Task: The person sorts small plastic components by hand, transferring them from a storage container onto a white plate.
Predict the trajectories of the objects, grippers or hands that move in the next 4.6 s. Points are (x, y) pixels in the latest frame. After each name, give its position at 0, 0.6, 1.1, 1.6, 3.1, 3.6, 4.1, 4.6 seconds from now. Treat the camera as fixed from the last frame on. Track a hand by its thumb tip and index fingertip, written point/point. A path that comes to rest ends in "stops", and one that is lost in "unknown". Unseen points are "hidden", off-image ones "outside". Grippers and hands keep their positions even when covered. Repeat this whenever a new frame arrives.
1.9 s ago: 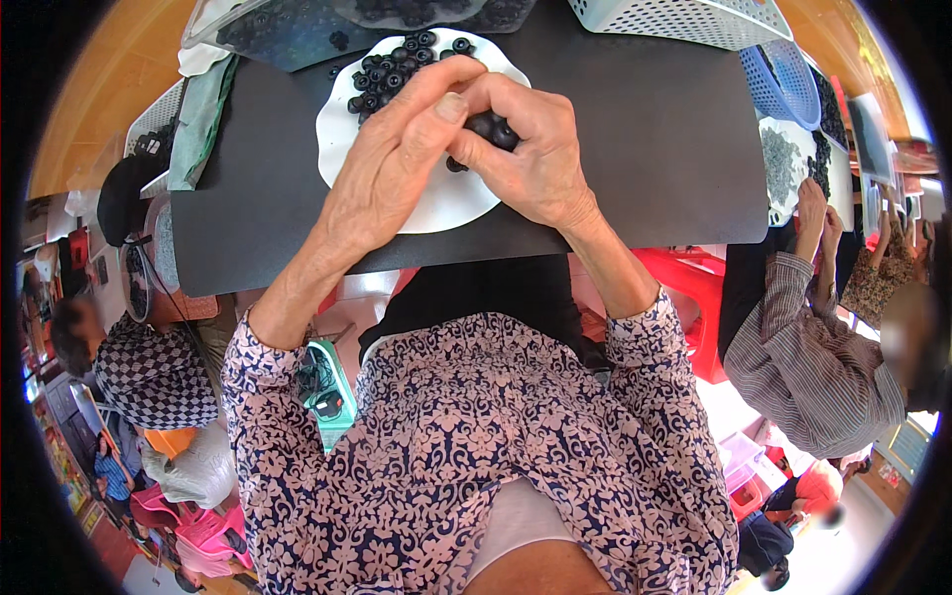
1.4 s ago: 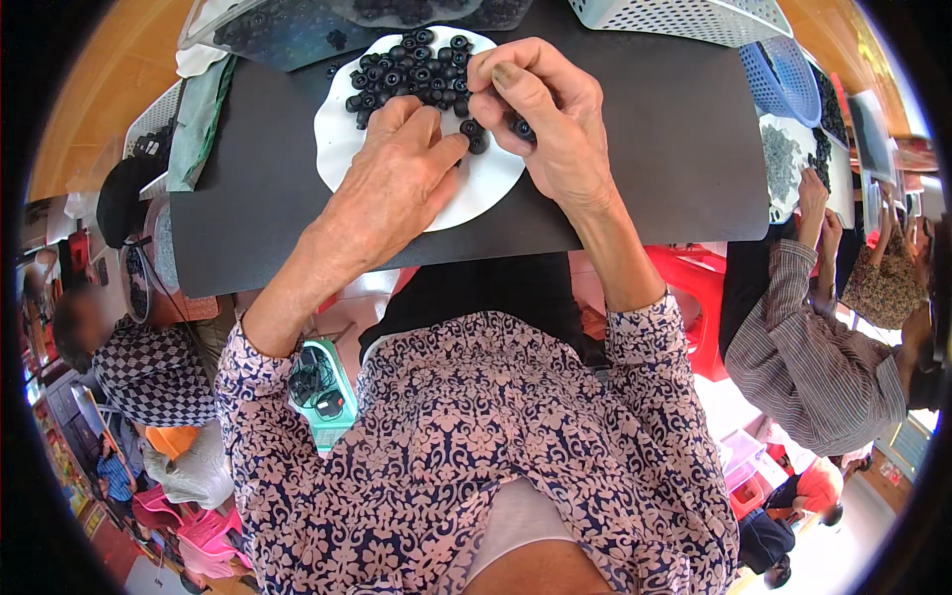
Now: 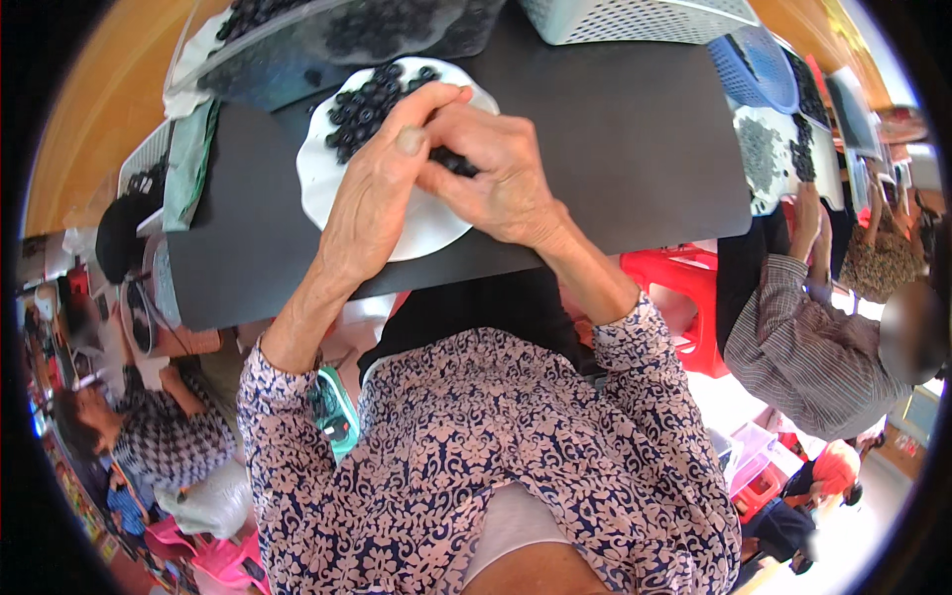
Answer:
left hand: (409, 124)/(454, 96) (412, 229)/(430, 221) (452, 163)/(479, 130) (447, 149)/(448, 122) (436, 158)/(431, 131) (440, 152)/(438, 124) (432, 140)/(438, 135) (437, 143)/(441, 134)
right hand: (407, 175)/(419, 147) outside (527, 59)/(523, 58) (504, 81)/(505, 80) (472, 95)/(462, 82) (461, 104)/(456, 99) (439, 158)/(432, 114) (450, 146)/(436, 109)

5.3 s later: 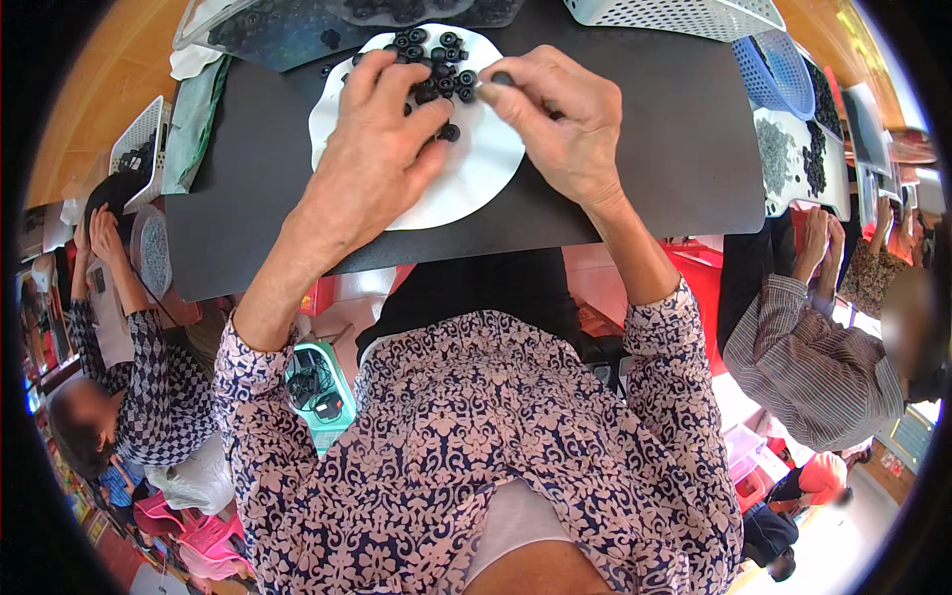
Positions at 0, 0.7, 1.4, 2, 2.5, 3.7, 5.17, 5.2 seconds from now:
handful of black plastic components: hidden hidden hidden hidden (551, 110) (525, 115) (534, 107) (536, 111)
small round black plastic component: hidden (463, 102) (511, 71) hidden hidden hidden hidden hidden
small round black plastic component: hidden hidden hidden (470, 106) (507, 81) hidden hidden hidden
left hand: (433, 137)/(440, 109) (449, 111)/(459, 109) (423, 129)/(417, 109) (446, 101)/(471, 101) (380, 153)/(389, 126) (415, 138)/(425, 107) (403, 161)/(413, 127) (406, 158)/(416, 123)
right hand: (483, 101)/(491, 73) (460, 131)/(451, 81) (493, 92)/(489, 70) (457, 125)/(461, 82) (489, 95)/(486, 83) (473, 114)/(465, 108) (499, 107)/(481, 95) (496, 109)/(478, 97)

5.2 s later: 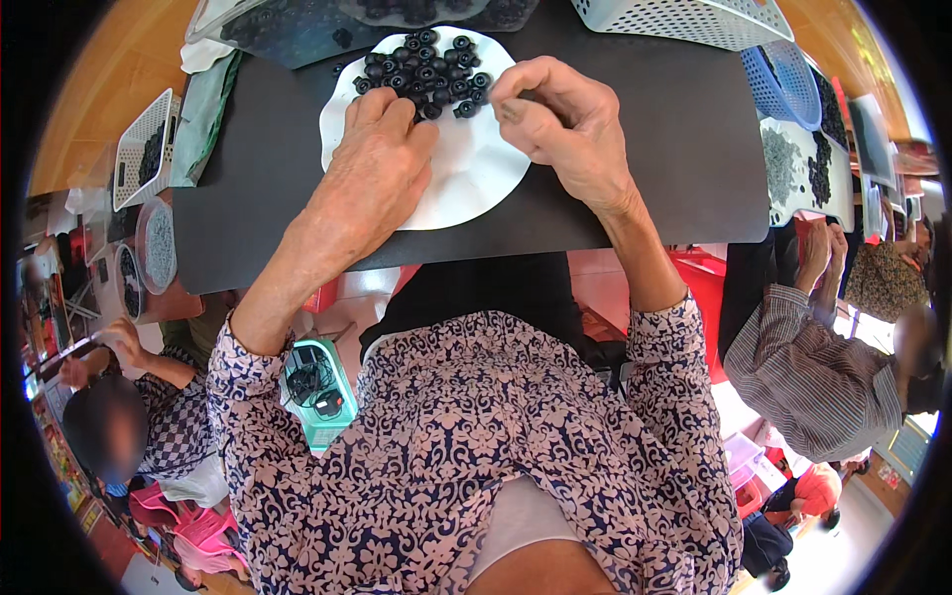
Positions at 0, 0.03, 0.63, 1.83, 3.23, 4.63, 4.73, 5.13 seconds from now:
handful of black plastic components: (547, 110) (549, 114) (516, 130) (554, 108) (554, 128) (531, 115) (528, 120) (517, 132)
small round black plastic component: hidden hidden hidden hidden hidden (429, 130) (448, 116) hidden
left hand: (416, 159)/(426, 125) (419, 156)/(430, 122) (461, 112)/(462, 76) (393, 166)/(398, 135) (535, 93)/(535, 71) (429, 148)/(432, 128) (437, 125)/(444, 111) (467, 111)/(462, 79)
right hand: (513, 108)/(496, 96) (510, 110)/(493, 98) (463, 144)/(462, 105) (507, 107)/(497, 103) (499, 117)/(502, 96) (493, 123)/(481, 115) (485, 126)/(473, 106) (457, 152)/(454, 104)

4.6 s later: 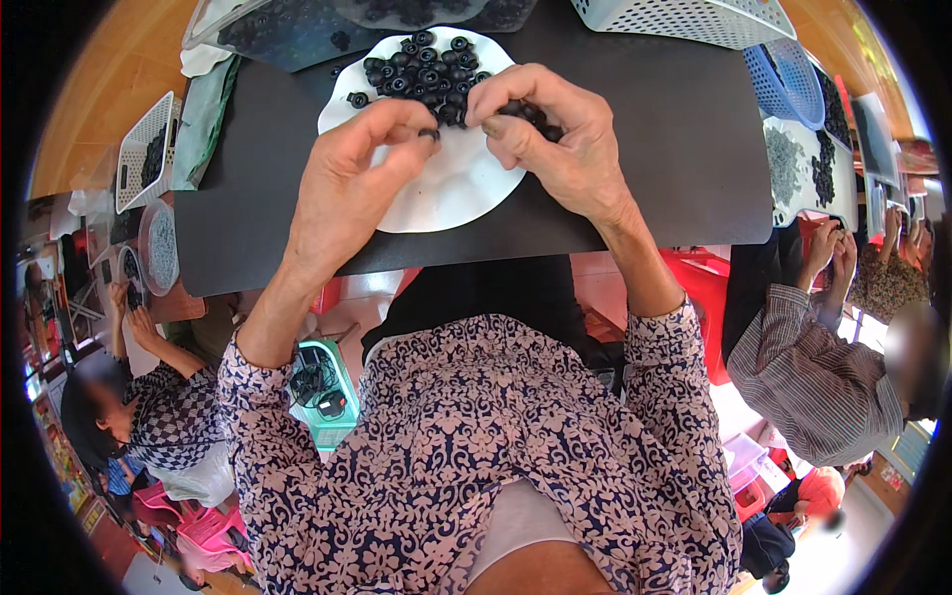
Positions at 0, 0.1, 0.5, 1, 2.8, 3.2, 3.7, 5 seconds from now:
handful of black plastic components: (531, 119) (529, 124) (517, 136) (535, 122) (516, 131) hidden hidden hidden
small round black plastic component: (428, 134) (448, 121) hidden hidden hidden hidden hidden hidden
left hand: (429, 153)/(432, 132) (436, 130)/(444, 115) (467, 115)/(462, 82) (333, 120)/(340, 93) (468, 58)/(536, 71) (571, 223)/(593, 234) (531, 255)/(548, 256) (425, 146)/(451, 130)
right hand: (494, 128)/(481, 119) (485, 130)/(472, 111) (457, 156)/(453, 108) (478, 132)/(480, 106) (464, 145)/(478, 117) outside (465, 141)/(444, 134) (450, 164)/(425, 127)

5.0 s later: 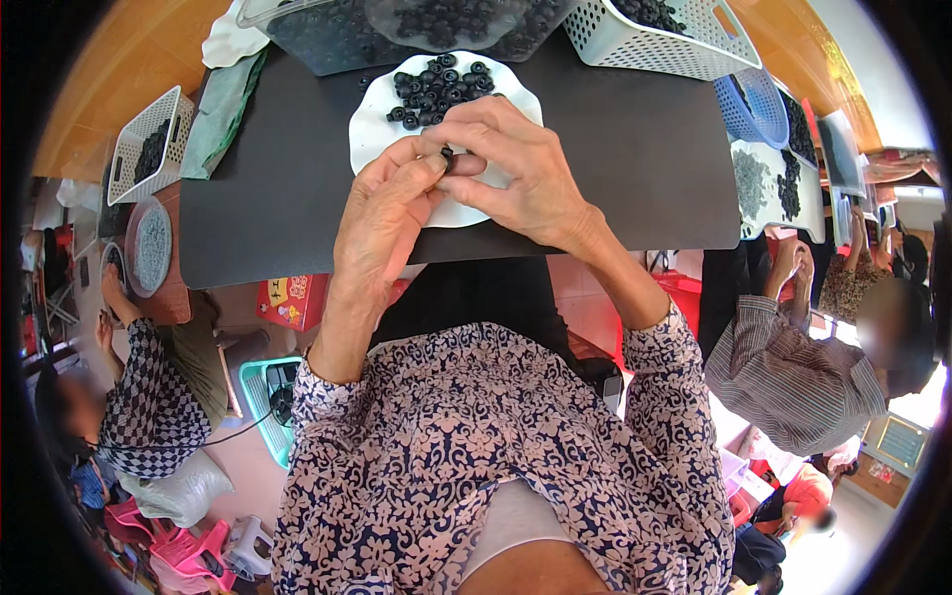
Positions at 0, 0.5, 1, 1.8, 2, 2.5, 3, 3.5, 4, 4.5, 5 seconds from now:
handful of black plastic components: hidden hidden hidden hidden hidden (521, 208) hidden hidden hidden (553, 182) hidden
small round black plastic component: hidden hidden hidden hidden (485, 136) (479, 181) (539, 154) hidden hidden hidden hidden
small round black plastic component: hidden hidden hidden hidden hidden hidden hidden hidden hidden (475, 143) (498, 172)
left hand: (433, 156)/(457, 144) (432, 155)/(456, 159) (443, 156)/(453, 173) (455, 164)/(469, 138) (456, 165)/(466, 138) (465, 187)/(479, 177) (465, 153)/(485, 120) (444, 153)/(467, 125) (431, 151)/(443, 124) (460, 157)/(467, 141) (495, 148)/(507, 138)
right hand: (454, 175)/(436, 138) (447, 177)/(437, 138) (457, 184)/(447, 143) (528, 125)/(505, 120) (506, 149)/(496, 131) (477, 191)/(472, 155) (517, 168)/(523, 144) (549, 145)/(521, 141) (536, 143)/(512, 147) (494, 176)/(497, 128) (492, 182)/(494, 154)

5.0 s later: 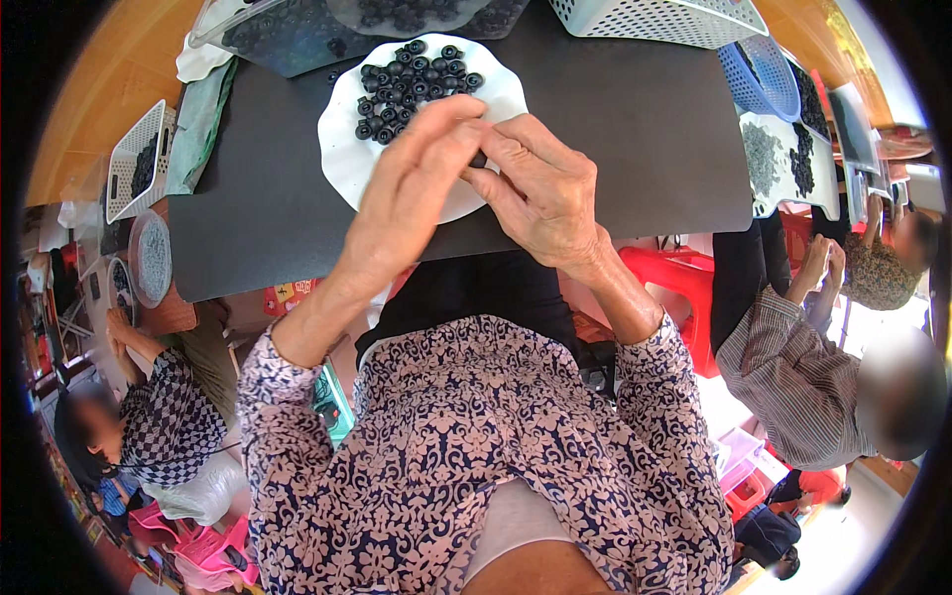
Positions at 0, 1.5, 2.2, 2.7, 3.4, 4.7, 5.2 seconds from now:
handful of black plastic components: hidden hidden hidden (507, 189) hidden (513, 175) (523, 138)
small round black plastic component: hidden hidden hidden hidden hidden (464, 149) (487, 121)
left hand: (470, 133)/(486, 120) (439, 134)/(467, 139) (424, 119)/(440, 94) (446, 153)/(474, 146) (395, 142)/(404, 119) (439, 149)/(466, 135) (397, 169)/(395, 144)
right hand: (474, 169)/(472, 139) (451, 164)/(448, 119) (511, 144)/(505, 130) (455, 177)/(458, 130) (493, 144)/(477, 137) (457, 163)/(454, 127) (465, 142)/(478, 126)

